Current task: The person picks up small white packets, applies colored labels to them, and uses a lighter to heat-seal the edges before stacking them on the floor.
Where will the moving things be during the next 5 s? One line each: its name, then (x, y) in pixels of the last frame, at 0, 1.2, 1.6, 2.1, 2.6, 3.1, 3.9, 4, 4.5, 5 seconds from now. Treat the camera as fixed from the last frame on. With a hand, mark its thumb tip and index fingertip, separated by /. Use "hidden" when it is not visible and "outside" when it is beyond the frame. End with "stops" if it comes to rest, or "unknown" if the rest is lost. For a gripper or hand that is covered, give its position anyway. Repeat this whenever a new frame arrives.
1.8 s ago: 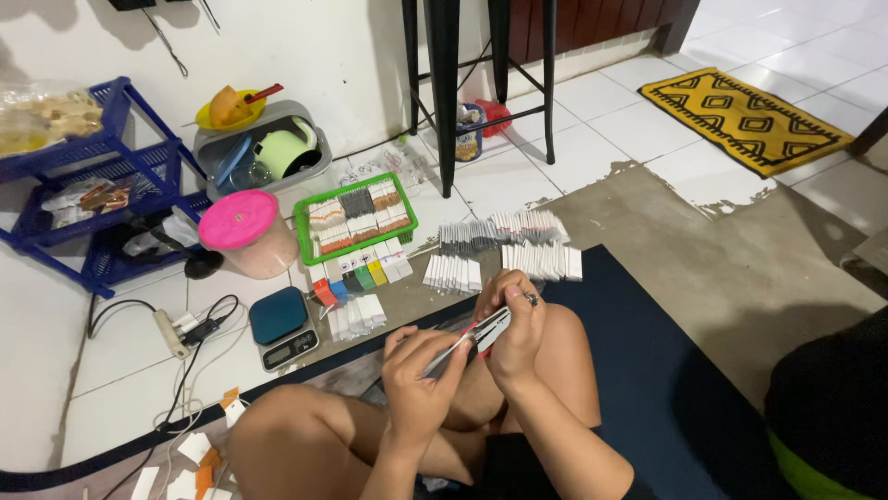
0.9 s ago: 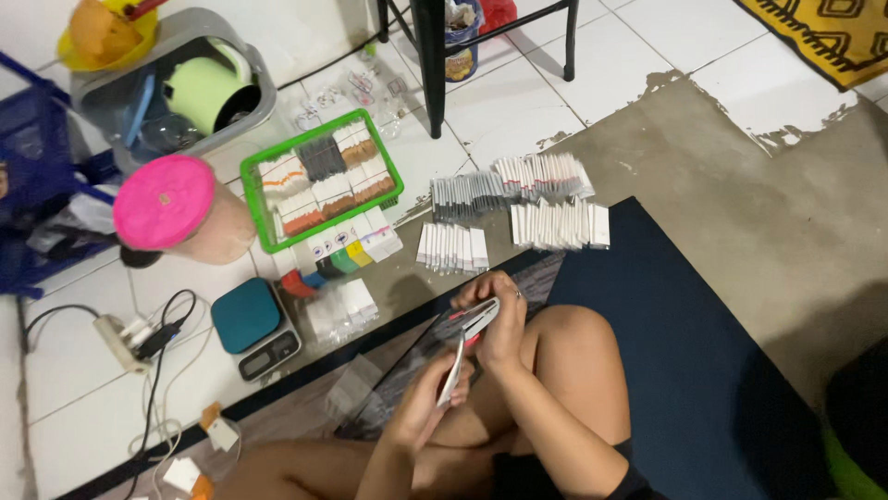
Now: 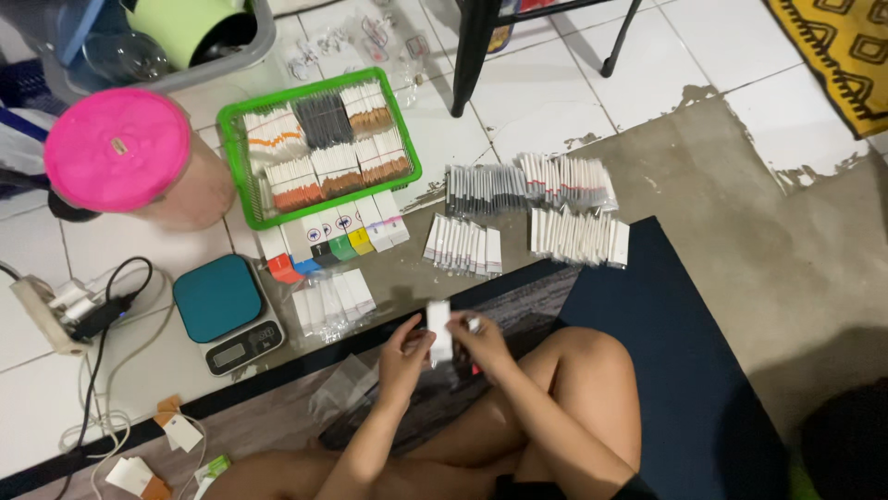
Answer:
small red and silver stapler: (473, 342) (438, 277) (366, 304) (420, 295) (471, 344) (466, 343) (466, 344) (466, 343) (469, 343) (493, 348)
white packet in clear plastic: (440, 332) (491, 249) stops
white packet in clear plastic: (355, 292) (355, 292) (347, 290) (380, 287) (411, 337) (408, 331) (409, 333) (407, 334) (412, 349) (425, 370)
left hand: (434, 333)/(426, 322) (485, 442)/(478, 428) (468, 433)/(465, 443) (379, 330)/(370, 318) (385, 335)/(388, 333) (378, 332)/(380, 333) (375, 333)/(380, 333) (374, 333)/(380, 333) (397, 346)/(395, 338) (397, 360)/(400, 350)
right hand: (444, 328)/(445, 320) (435, 277)/(433, 256) (359, 316)/(353, 289) (403, 296)/(403, 290) (427, 344)/(426, 319) (424, 321)/(430, 318) (426, 320)/(431, 315) (425, 324)/(429, 319) (424, 337)/(425, 329) (456, 350)/(445, 338)

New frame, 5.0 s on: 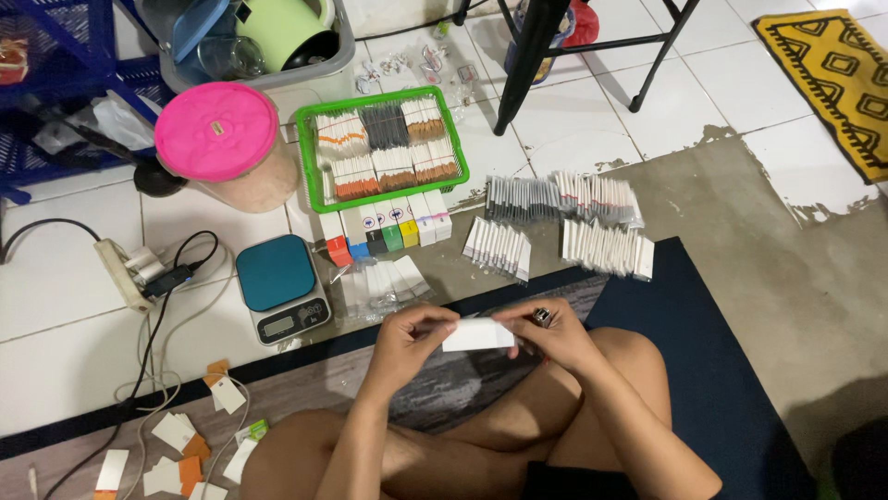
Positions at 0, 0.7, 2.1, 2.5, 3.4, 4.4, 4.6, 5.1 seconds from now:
small red and silver stapler: (540, 319) (523, 323) (493, 344) (493, 346) (492, 309) (494, 317) stops
white packet in clear plastic: (477, 335) (460, 329) (449, 312) (449, 315) (455, 340) (456, 349) (451, 337) (450, 330)
left hand: (454, 323)/(458, 314) (453, 333)/(457, 323) (417, 302)/(419, 306) (421, 303)/(422, 307) (452, 319)/(446, 308) (449, 320)/(449, 329) (422, 303)/(435, 305) (455, 310)/(449, 309)
right hand: (505, 320)/(496, 309) (480, 329)/(480, 320) (464, 329)/(458, 323) (463, 333)/(460, 325) (448, 317)/(448, 305) (456, 314)/(462, 307) (457, 303)/(467, 295) (458, 302)/(466, 291)

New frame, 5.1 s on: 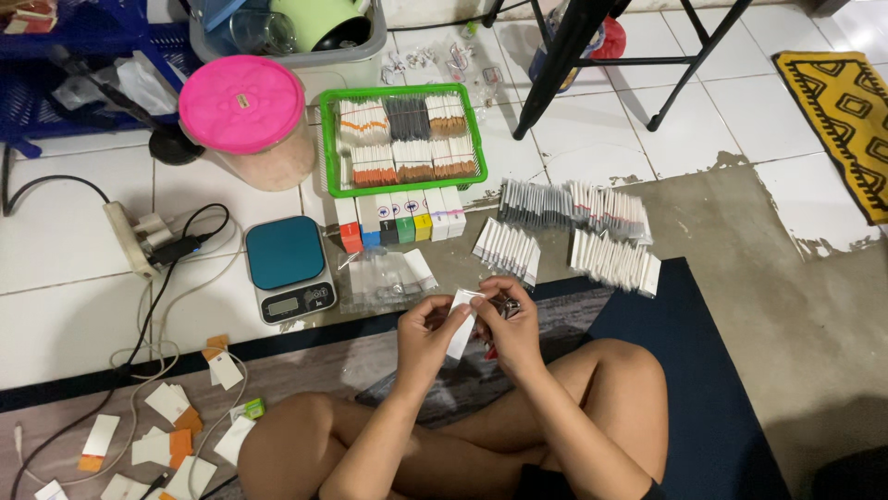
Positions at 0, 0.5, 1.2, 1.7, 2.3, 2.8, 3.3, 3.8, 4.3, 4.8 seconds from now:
small red and silver stapler: (504, 317) (514, 309) (503, 310) (504, 307) (505, 335) (562, 273) (530, 266) (426, 281) (490, 295) (514, 316)
white packet in clear plastic: (461, 325) (463, 323) (463, 326) (467, 330) (468, 317) (540, 270) hidden hidden hidden hidden
white packet in clear plastic: (419, 268) (419, 268) (419, 268) (419, 268) (419, 268) (419, 268) (419, 268) (414, 269) (449, 280) (453, 292)
left hand: (470, 305)/(463, 304) (469, 310)/(461, 307) (476, 314)/(475, 316) (481, 321)/(481, 322) (467, 319)/(453, 296) (495, 329)/(472, 299) (515, 408)/(505, 391) (506, 402)/(489, 409) (439, 285)/(404, 262) (458, 294)/(451, 295)
right hand: (473, 297)/(482, 287) (514, 273)/(513, 256) (518, 278)/(505, 277) (519, 270)/(508, 270) (475, 323)/(477, 311) (549, 272)/(553, 268) (529, 262)/(530, 255) (420, 285)/(423, 255) (467, 284)/(464, 279) (485, 294)/(488, 296)

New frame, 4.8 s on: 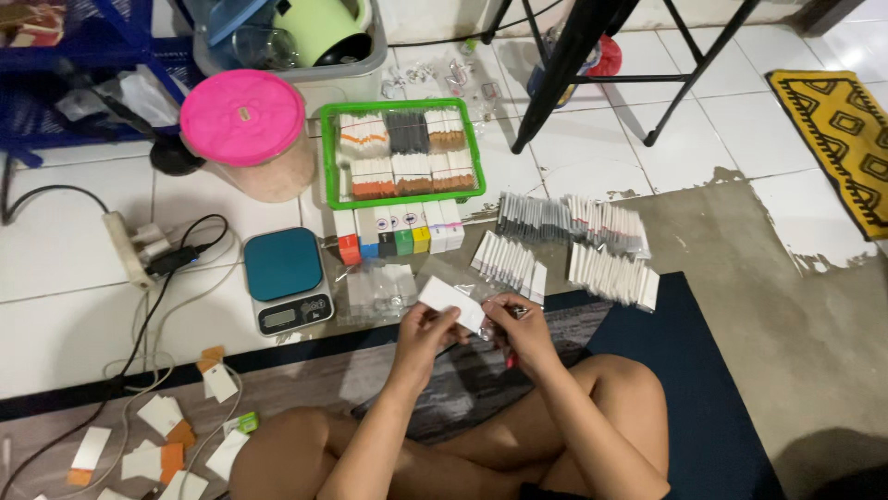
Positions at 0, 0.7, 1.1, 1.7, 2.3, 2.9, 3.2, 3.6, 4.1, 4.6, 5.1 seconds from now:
small red and silver stapler: (513, 328) (496, 331) (496, 333) (508, 337) (512, 325) (516, 331) (522, 327) (516, 327) (536, 338) (557, 349) (536, 344)
white packet in clear plastic: (452, 304) (443, 316) (446, 318) (464, 313) (462, 302) (466, 306) (475, 312) (469, 316) (477, 328) (495, 363) (481, 349)
left hand: (457, 306)/(451, 307) (448, 305)/(455, 307) (452, 304)/(446, 307) (463, 329)/(453, 311) (429, 304)/(426, 296) (433, 305)/(430, 298) (440, 309)/(437, 303) (441, 313)/(442, 313) (460, 322)/(461, 315) (470, 357)/(479, 354) (470, 350)/(474, 343)
right hand: (484, 306)/(487, 308) (468, 309)/(474, 317) (468, 307)/(469, 302) (480, 299)/(483, 309) (483, 303)/(486, 294) (486, 305)/(489, 309) (498, 299)/(495, 299) (489, 304)/(490, 301) (502, 320)/(501, 316) (518, 352)/(509, 344) (496, 350)/(494, 342)

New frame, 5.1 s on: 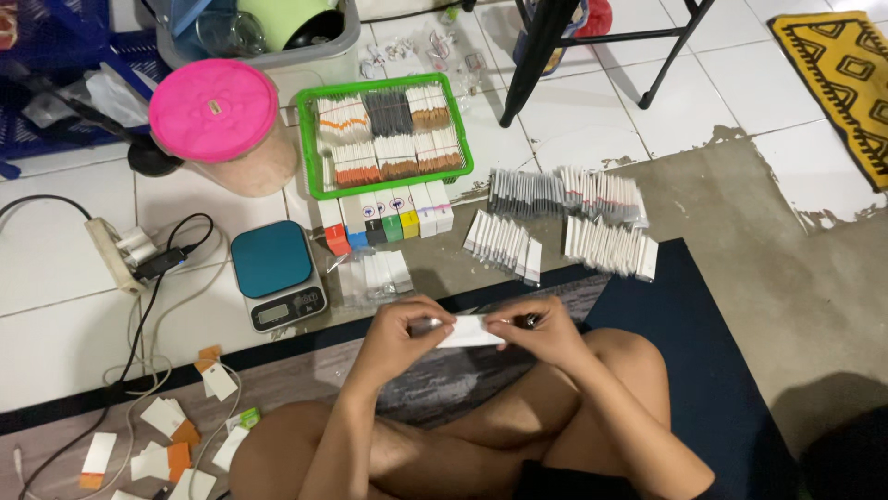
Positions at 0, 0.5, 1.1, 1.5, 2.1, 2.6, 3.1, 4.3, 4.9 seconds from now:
small red and silver stapler: (527, 322) (501, 325) (487, 329) (507, 328) (505, 311) (505, 300) (502, 306) (504, 299) (493, 305)
white packet in clear plastic: (469, 332) (446, 299) (441, 299) (429, 294) (463, 337) (462, 340) (465, 345) (454, 326) (451, 332)
left hand: (459, 333)/(463, 325) (451, 299)/(441, 319) (417, 284)/(417, 286) (409, 285)/(407, 285) (461, 315)/(457, 309) (458, 309)/(452, 305) (458, 316)/(456, 321) (466, 314)/(461, 312) (466, 318)/(465, 320)
right hand: (487, 330)/(484, 322) (461, 311)/(460, 299) (455, 314)/(451, 305) (477, 323)/(480, 291) (484, 314)/(478, 299) (464, 306)/(466, 300) (462, 315)/(464, 310) (530, 262)/(503, 279) (516, 272)/(496, 295)

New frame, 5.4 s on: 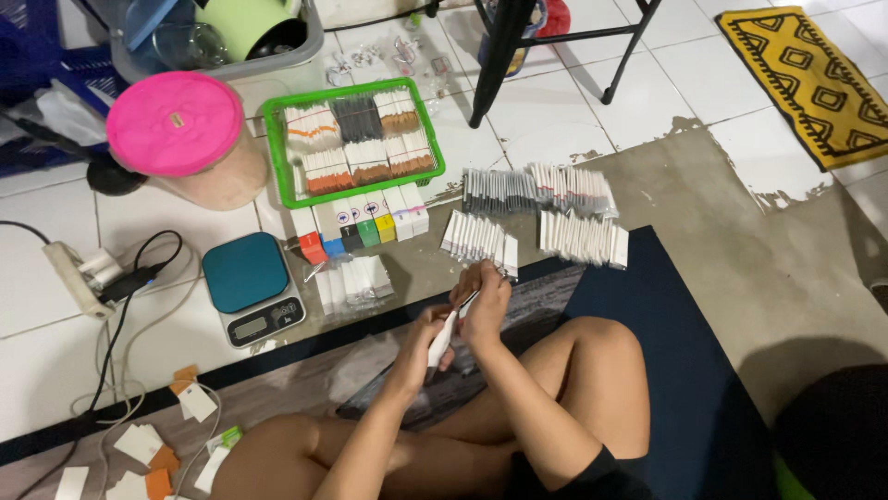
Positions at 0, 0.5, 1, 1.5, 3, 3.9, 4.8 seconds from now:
small red and silver stapler: (479, 290) (485, 308) (533, 253) (525, 254) (475, 288) (490, 298) (496, 300)
white packet in clear plastic: (443, 337) (448, 314) (521, 260) (511, 258) hidden hidden hidden
white packet in clear plastic: (377, 276) (377, 276) (377, 276) (377, 276) (429, 288) (441, 307) (450, 314)
left hand: (446, 321)/(451, 308) (445, 309)/(435, 299) (465, 321)/(448, 298) (490, 347)/(485, 328) (404, 288)/(400, 284) (412, 286)/(415, 286) (432, 306)/(431, 299)
right hand: (487, 262)/(477, 290) (455, 309)/(458, 303) (522, 249)/(529, 252) (509, 254)/(513, 249) (445, 287)/(448, 285) (462, 292)/(462, 290) (476, 293)/(477, 291)

